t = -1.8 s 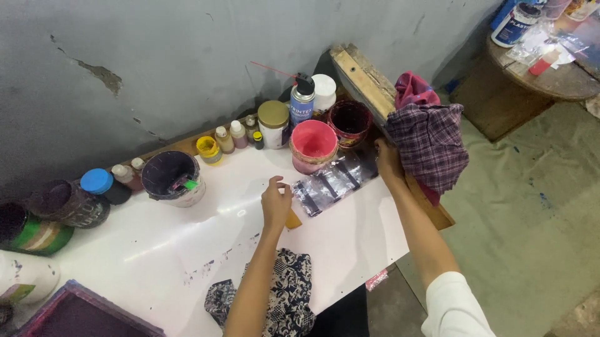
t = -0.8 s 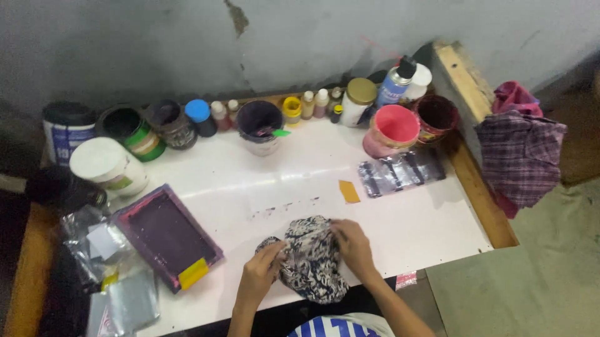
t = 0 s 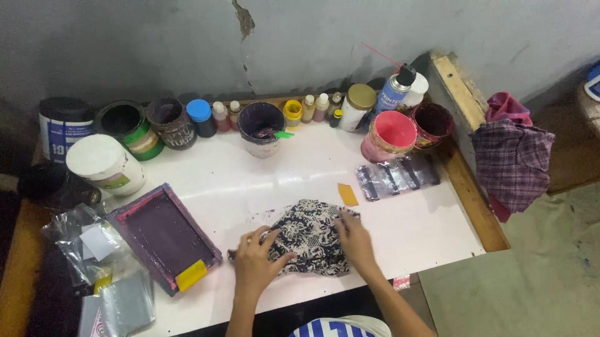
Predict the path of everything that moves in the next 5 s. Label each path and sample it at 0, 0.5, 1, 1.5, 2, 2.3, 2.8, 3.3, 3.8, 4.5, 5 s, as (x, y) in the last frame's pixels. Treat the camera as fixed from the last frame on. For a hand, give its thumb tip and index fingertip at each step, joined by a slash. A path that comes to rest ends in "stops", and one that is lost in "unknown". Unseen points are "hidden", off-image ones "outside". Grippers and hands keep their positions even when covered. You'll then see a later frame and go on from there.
black and white patterned cloth: (307, 239) (275, 245) (308, 237) (309, 210) (312, 224) (293, 206) (287, 248) (258, 230) (309, 245) (303, 256) (261, 222)
left hand: (296, 255)/(279, 230) (284, 253)/(275, 261) (300, 257)/(288, 253) (295, 250)/(286, 226) (290, 248)/(285, 231) (284, 241)/(280, 225) (281, 244)/(280, 234) (275, 243)/(275, 235) (289, 248)/(289, 243) (284, 250)/(285, 246) (272, 245)/(273, 241)
right hand: (335, 222)/(336, 214) (258, 223)/(256, 203) (317, 226)/(314, 208) (311, 175)/(321, 160) (313, 203)/(328, 183) (282, 174)/(285, 156) (265, 238)/(251, 223) (240, 219)/(232, 201) (308, 222)/(305, 206) (305, 250)/(298, 232) (245, 203)/(242, 189)

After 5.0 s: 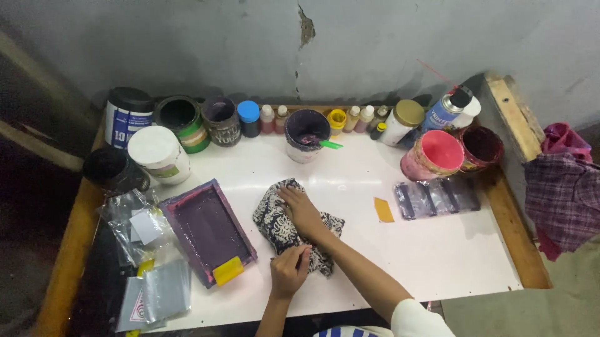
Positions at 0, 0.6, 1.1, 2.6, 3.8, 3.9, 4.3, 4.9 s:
black and white patterned cloth: (295, 227) (299, 237) (338, 260) (311, 208) (320, 210) (320, 211) (328, 224) (328, 226)
left hand: (307, 251)/(308, 247) (306, 252)/(308, 250) (311, 248)/(309, 249) (305, 236)/(300, 223) (307, 231)/(300, 219) (308, 231)/(300, 220) (305, 233)/(298, 222) (304, 234)/(299, 225)
right hand: (279, 205)/(277, 190) (278, 223)/(274, 204) (327, 255)/(330, 229) (295, 185)/(296, 168) (311, 197)/(314, 175) (312, 199)/(315, 176) (320, 217)/(327, 196) (322, 222)/(324, 201)

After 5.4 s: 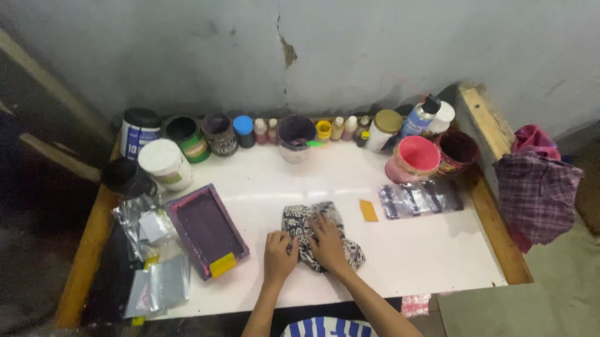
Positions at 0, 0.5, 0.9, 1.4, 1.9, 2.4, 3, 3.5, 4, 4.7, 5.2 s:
black and white patterned cloth: (319, 237) (320, 244) (323, 246) (323, 246) (302, 243) (269, 207) (303, 208) (335, 243) (319, 264) (371, 266) (360, 275)
left hand: (296, 239)/(293, 239) (302, 240)/(295, 243) (302, 241)/(295, 243) (301, 241)/(295, 242) (280, 240)/(277, 239) (271, 242)/(271, 237) (278, 242)/(278, 237) (316, 266)/(302, 240) (289, 238)/(297, 249) (311, 260)/(307, 260) (289, 255)/(296, 246)
right hand: (305, 234)/(307, 217) (314, 232)/(316, 234) (333, 267)/(339, 267) unknown

